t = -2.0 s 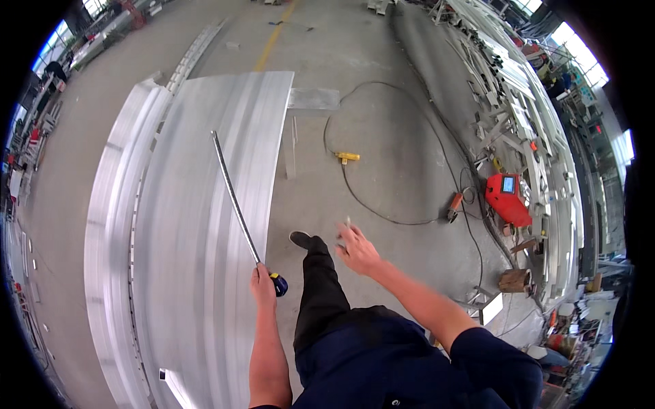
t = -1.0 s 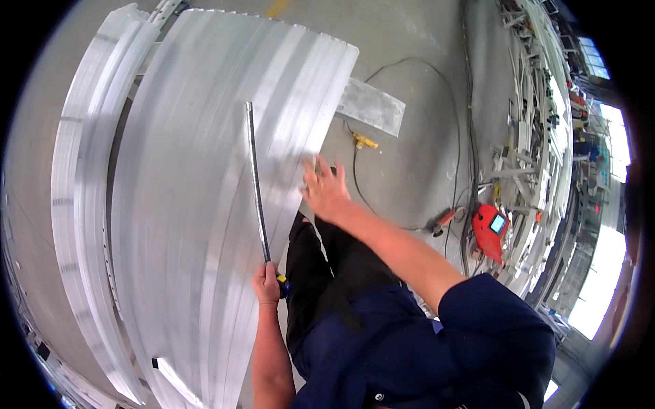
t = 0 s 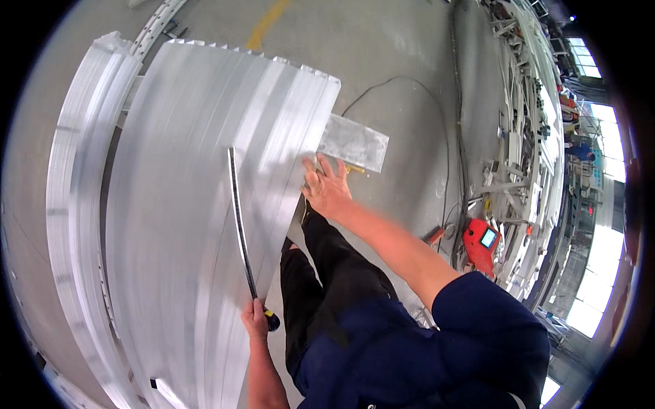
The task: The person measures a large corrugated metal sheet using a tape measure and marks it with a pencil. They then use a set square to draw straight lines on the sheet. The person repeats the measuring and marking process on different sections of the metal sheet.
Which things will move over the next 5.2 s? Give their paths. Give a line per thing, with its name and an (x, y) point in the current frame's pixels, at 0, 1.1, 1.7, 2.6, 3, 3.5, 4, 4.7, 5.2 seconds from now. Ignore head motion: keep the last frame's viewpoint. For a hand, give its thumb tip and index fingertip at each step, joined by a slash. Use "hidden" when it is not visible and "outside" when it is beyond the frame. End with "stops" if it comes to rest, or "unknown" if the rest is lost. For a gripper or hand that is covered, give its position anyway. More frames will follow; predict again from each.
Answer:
blue and yellow tape measure: (270, 320) (289, 260) (293, 262) (287, 275) stops
marking pencil: (315, 164) (369, 153) (322, 116) (318, 107) (319, 109) (319, 107) (315, 119) (317, 118) (307, 138)
left hand: (257, 299)/(263, 307) (279, 235)/(276, 246) (280, 233)/(277, 252) (275, 245)/(273, 264) (275, 245)/(272, 264) (275, 244)/(274, 263) stops
right hand: (305, 185)/(306, 161) (361, 155)/(362, 150) (318, 124)/(311, 126) (316, 117)/(313, 118) (318, 119)/(313, 119) (317, 118)/(313, 119) (313, 130)/(308, 129) (314, 128)/(310, 128) (303, 148)/(297, 148)

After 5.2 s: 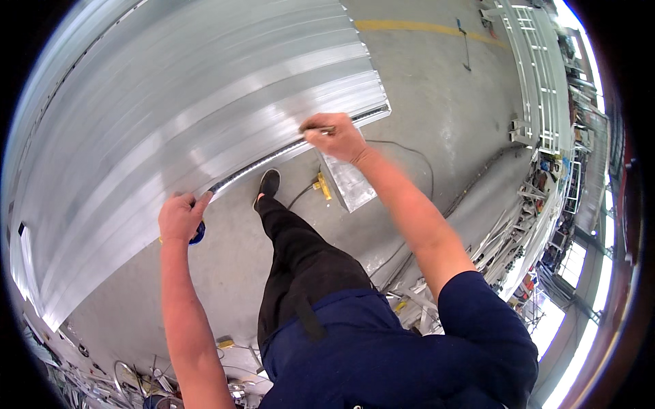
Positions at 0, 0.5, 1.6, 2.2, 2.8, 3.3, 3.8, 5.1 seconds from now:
blue and yellow tape measure: (198, 231) (199, 231) (199, 233) (201, 233) (127, 217) (33, 253) (33, 253) hidden
marking pencil: (320, 129) (293, 149) (278, 159) (291, 149) (307, 216) (133, 223) hidden (177, 340)
left hand: (209, 197)/(195, 212) (211, 196)/(196, 211) (211, 197)/(195, 212) (214, 197)/(198, 210) (108, 228)/(104, 242) (98, 333)/(108, 344) (293, 355)/(302, 349) (280, 280)/(278, 270)
right hand: (309, 134)/(304, 129) (286, 151)/(281, 146) (272, 161)/(267, 156) (282, 149)/(278, 146) (305, 219)/(300, 218) (135, 225)/(134, 221) (109, 251)/(110, 247) (175, 338)/(176, 337)

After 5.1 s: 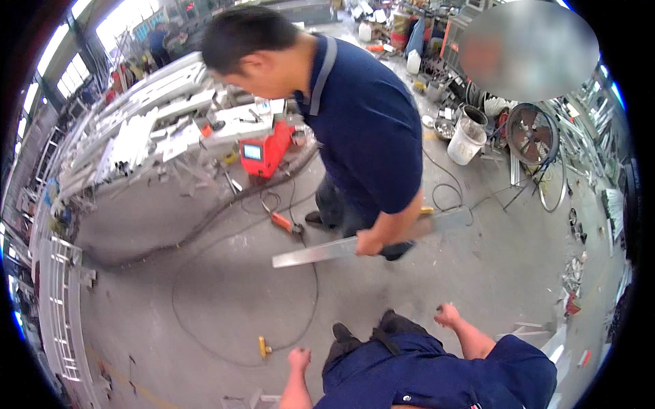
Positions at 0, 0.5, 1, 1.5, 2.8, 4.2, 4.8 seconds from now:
marking pencil: (439, 309) (428, 270) (427, 271) (433, 276) (404, 149) hidden hidden
triangular metal set square: (249, 116) (249, 116) (249, 116) (249, 116) (249, 116) (350, 232) (433, 297)
left hand: (308, 351)/(307, 355) (333, 360)/(329, 365) (331, 351)/(327, 355) (330, 328)/(324, 331) (261, 126)/(256, 129) (344, 230)/(341, 236) (423, 295)/(421, 301)
right hand: (437, 318)/(438, 308) (427, 281)/(424, 273) (424, 283)/(423, 276) (428, 285)/(428, 280) (396, 153)/(401, 156) (303, 172)/(296, 176) (310, 279)/(304, 283)

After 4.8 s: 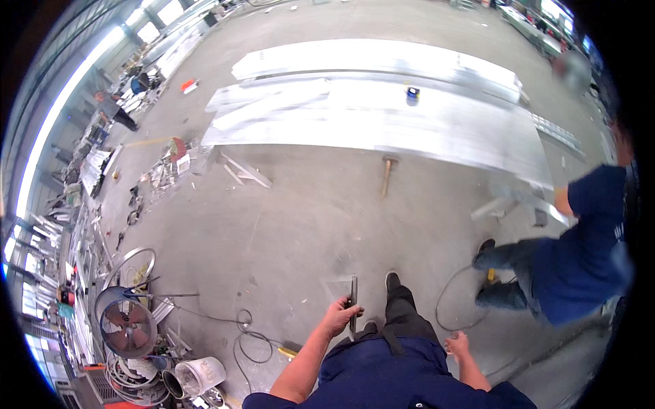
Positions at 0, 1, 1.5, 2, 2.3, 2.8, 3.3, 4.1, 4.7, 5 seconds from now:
marking pencil: hidden (334, 218) (237, 154) (238, 166) (238, 172) (236, 169) (233, 168) (220, 174) (218, 122) (212, 104)
triangular metal set square: (346, 297) (209, 234) (164, 203) (191, 166) (190, 168) (189, 169) (188, 169) (172, 160) (192, 173) (201, 162)
square aluminum tube: (271, 103) (271, 103) (271, 103) (271, 103) (271, 103) (271, 103) (271, 103) (271, 103) (257, 123) (248, 101)
left hand: (357, 304)/(357, 296) (201, 227)/(208, 226) (171, 199)/(174, 200) (193, 169)/(196, 169) (192, 170)/(195, 170) (191, 171)/(194, 170) (191, 170)/(194, 170) (170, 161)/(173, 164) (181, 177)/(184, 177) (192, 168)/(194, 169)
right hand: (446, 339)/(450, 335) (328, 223)/(333, 221) (232, 163)/(234, 156) (231, 164)/(241, 171) (243, 158)/(247, 163) (242, 156)/(244, 159) (239, 156)/(240, 160) (217, 169)/(223, 175) (219, 128)/(218, 125) (209, 118)/(210, 109)

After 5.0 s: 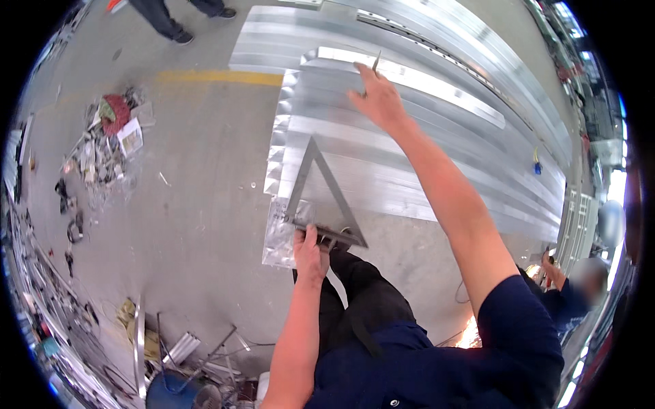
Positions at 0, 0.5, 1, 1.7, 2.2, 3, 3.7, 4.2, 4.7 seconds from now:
marking pencil: (376, 63) (357, 199) (349, 198) (350, 198) (350, 199) (385, 234) (408, 259) (420, 258) (374, 274)
triangular metal set square: (320, 202) (316, 181) (310, 180) (311, 179) (313, 178) (314, 185) (295, 176) (288, 187) (310, 173)
left hand: (310, 225)/(314, 224) (310, 203)/(305, 201) (294, 200)/(285, 192) (295, 200)/(283, 193) (295, 200)/(286, 191) (303, 204)/(309, 212) (289, 197)/(290, 199) (294, 218)/(299, 207) (306, 210)/(319, 200)
right hand: (355, 97)/(360, 72) (354, 220)/(348, 202) (345, 216)/(341, 206) (344, 216)/(341, 206) (345, 215)/(342, 206) (344, 221)/(342, 213) (399, 262)/(405, 250) (402, 270)/(411, 254) (369, 272)/(370, 263)

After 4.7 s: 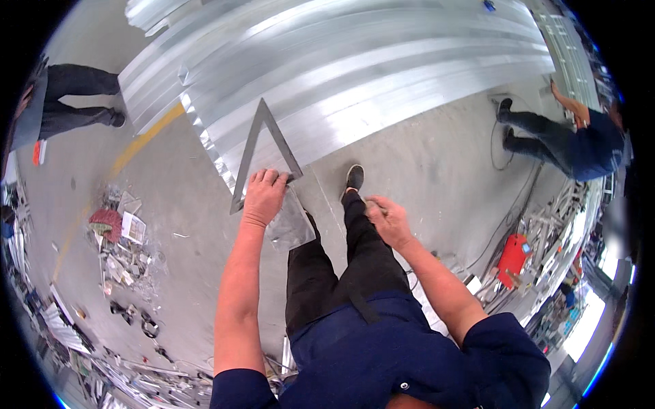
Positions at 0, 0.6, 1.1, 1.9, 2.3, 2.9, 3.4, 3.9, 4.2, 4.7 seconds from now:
marking pencil: (377, 207) (335, 193) (305, 157) (341, 203) (344, 201) (304, 149) (342, 190) (373, 225) (378, 210) (382, 207)
triangular metal set square: (264, 158) (264, 159) (265, 160) (265, 159) (273, 154) (272, 153) (272, 153) (308, 136) (312, 133) (314, 133)
left hand: (283, 188)/(287, 174) (284, 187)/(287, 173) (285, 185)/(286, 176) (284, 188)/(287, 176) (293, 180)/(297, 169) (294, 181)/(297, 169) (293, 181)/(298, 169) (329, 162)/(334, 150) (334, 159)/(340, 148) (336, 159)/(341, 147)
right hand: (370, 208)/(368, 197) (336, 202)/(336, 189) (308, 165)/(306, 154) (342, 210)/(340, 204) (349, 209)/(346, 199) (311, 157)/(308, 146) (320, 179)/(321, 175) (375, 228)/(372, 219) (381, 217)/(378, 206) (384, 214)/(382, 204)

